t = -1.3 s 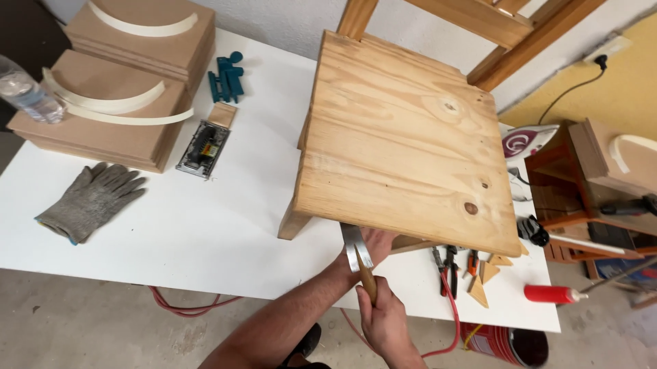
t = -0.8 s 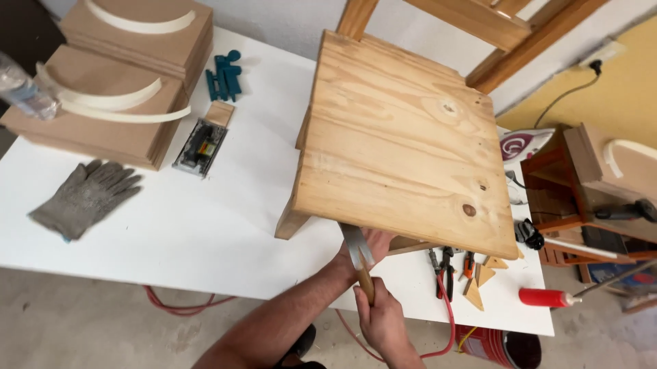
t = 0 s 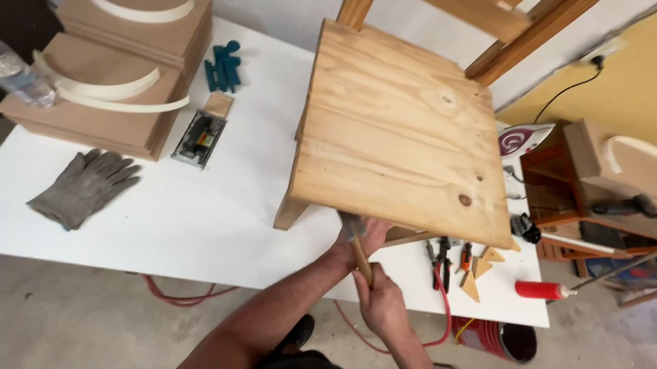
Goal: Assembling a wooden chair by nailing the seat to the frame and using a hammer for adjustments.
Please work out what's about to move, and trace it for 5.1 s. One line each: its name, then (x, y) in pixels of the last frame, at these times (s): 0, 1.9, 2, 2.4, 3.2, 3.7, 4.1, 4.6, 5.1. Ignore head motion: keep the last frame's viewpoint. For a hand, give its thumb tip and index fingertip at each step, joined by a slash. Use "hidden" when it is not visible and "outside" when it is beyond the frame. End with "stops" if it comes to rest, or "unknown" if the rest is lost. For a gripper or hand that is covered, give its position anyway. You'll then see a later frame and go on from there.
wooden chair: (400, 128) (390, 129) (390, 129) (390, 129) (390, 129) (388, 132) (393, 142) (403, 137) (396, 146)
claw hammer with wooden handle: (360, 256) hidden outside outside outside (364, 314) (384, 294) (372, 307) (383, 296)
left hand: (387, 220)/(382, 218) (312, 331)/(308, 301) outside/(270, 364) outside (318, 314)/(319, 286) (343, 208)/(340, 193) (345, 210)/(345, 196) (348, 218)/(350, 200) (352, 214)/(347, 204)

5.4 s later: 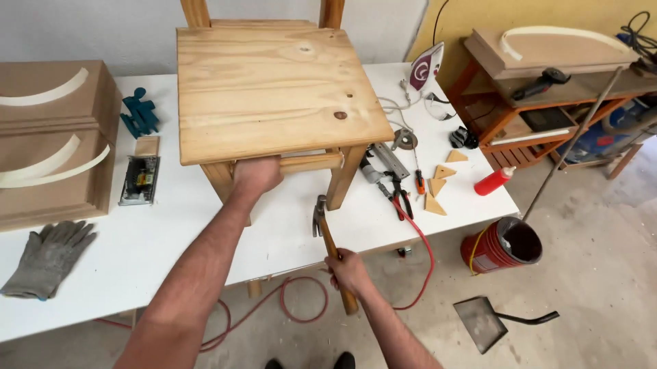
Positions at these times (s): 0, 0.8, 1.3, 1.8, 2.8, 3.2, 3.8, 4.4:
wooden chair: (279, 92) (286, 82) (274, 83) (268, 91) (269, 76) stops
claw hammer with wooden handle: (333, 251) (356, 298) (397, 216) (381, 204) (391, 222) (395, 250) (388, 231) (438, 93)
left hand: (276, 160)/(271, 155) (294, 194)/(289, 176) (172, 129)/(186, 118) (178, 129)/(185, 122) (175, 174)/(178, 169) (261, 309)/(256, 320) (344, 53)/(335, 53) (302, 26)/(296, 19)
right hand: (331, 248)/(330, 251) (343, 307)/(347, 303) (395, 204)/(387, 215) (375, 195)/(376, 207) (383, 213)/(384, 227) (393, 254)/(397, 260) (389, 239)/(386, 233) (444, 111)/(436, 114)

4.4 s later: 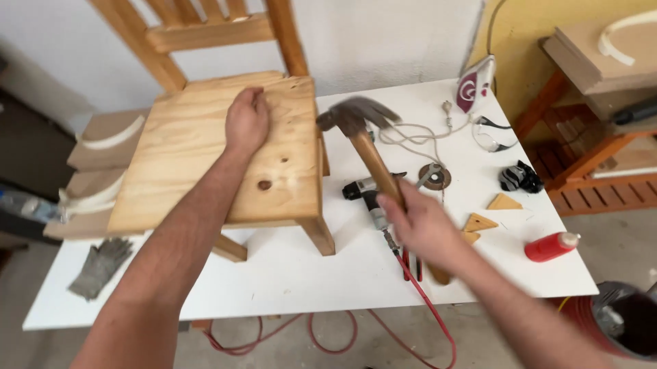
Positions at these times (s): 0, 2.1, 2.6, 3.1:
claw hammer with wooden handle: (385, 179) outside (517, 287) (513, 274)
left hand: (262, 100)/(262, 92) (216, 174)/(192, 145) unknown
right hand: (384, 204)/(386, 202) outside (514, 298)/(519, 293) (506, 284)/(520, 272)

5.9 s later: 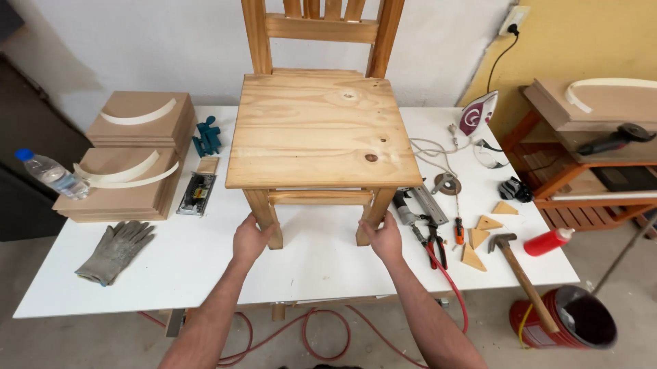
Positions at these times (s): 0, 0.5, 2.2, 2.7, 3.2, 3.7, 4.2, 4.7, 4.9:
left hand: (274, 227)/(257, 216) (274, 213)/(256, 207) (259, 174)/(251, 142) unknown
right hand: (362, 225)/(384, 213) (357, 212)/(373, 208) (403, 168)/(414, 155) (362, 296)/(363, 294) (314, 299)/(310, 303) (366, 317)/(346, 293) outside/(450, 359) outside (508, 352)/(477, 348)

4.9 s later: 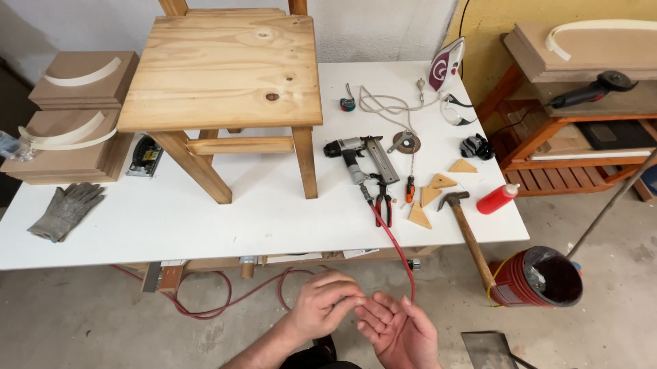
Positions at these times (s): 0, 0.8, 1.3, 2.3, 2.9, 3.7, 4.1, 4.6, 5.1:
left hand: (363, 296)/(362, 297) (306, 214)/(308, 213) (252, 64)/(203, 53) (340, 247)/(336, 250) (383, 267)/(377, 269) (311, 316)/(330, 284) (270, 280)/(261, 271) (238, 254)/(238, 263) (149, 172)/(158, 179)
right hand: (402, 298)/(373, 295) (382, 255)/(387, 257) (413, 240)/(417, 245) (417, 243)/(427, 250) (383, 239)/(380, 273) (327, 263)/(310, 288) (307, 299)/(301, 301) (340, 209)/(346, 223) (338, 157)/(341, 165)

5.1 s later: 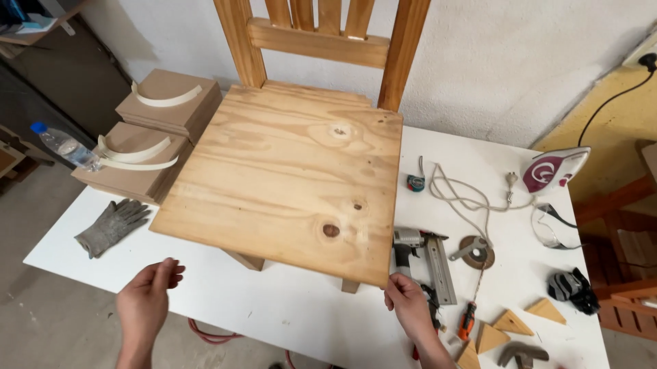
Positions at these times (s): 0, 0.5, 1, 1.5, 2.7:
left hand: (170, 261)/(179, 266) (154, 223)/(150, 189) (202, 254)/(189, 195) (192, 258)/(178, 218) outside
right hand: (387, 281)/(387, 294) (404, 263)/(403, 245) (400, 249)/(404, 227) (419, 283)/(434, 253) outside

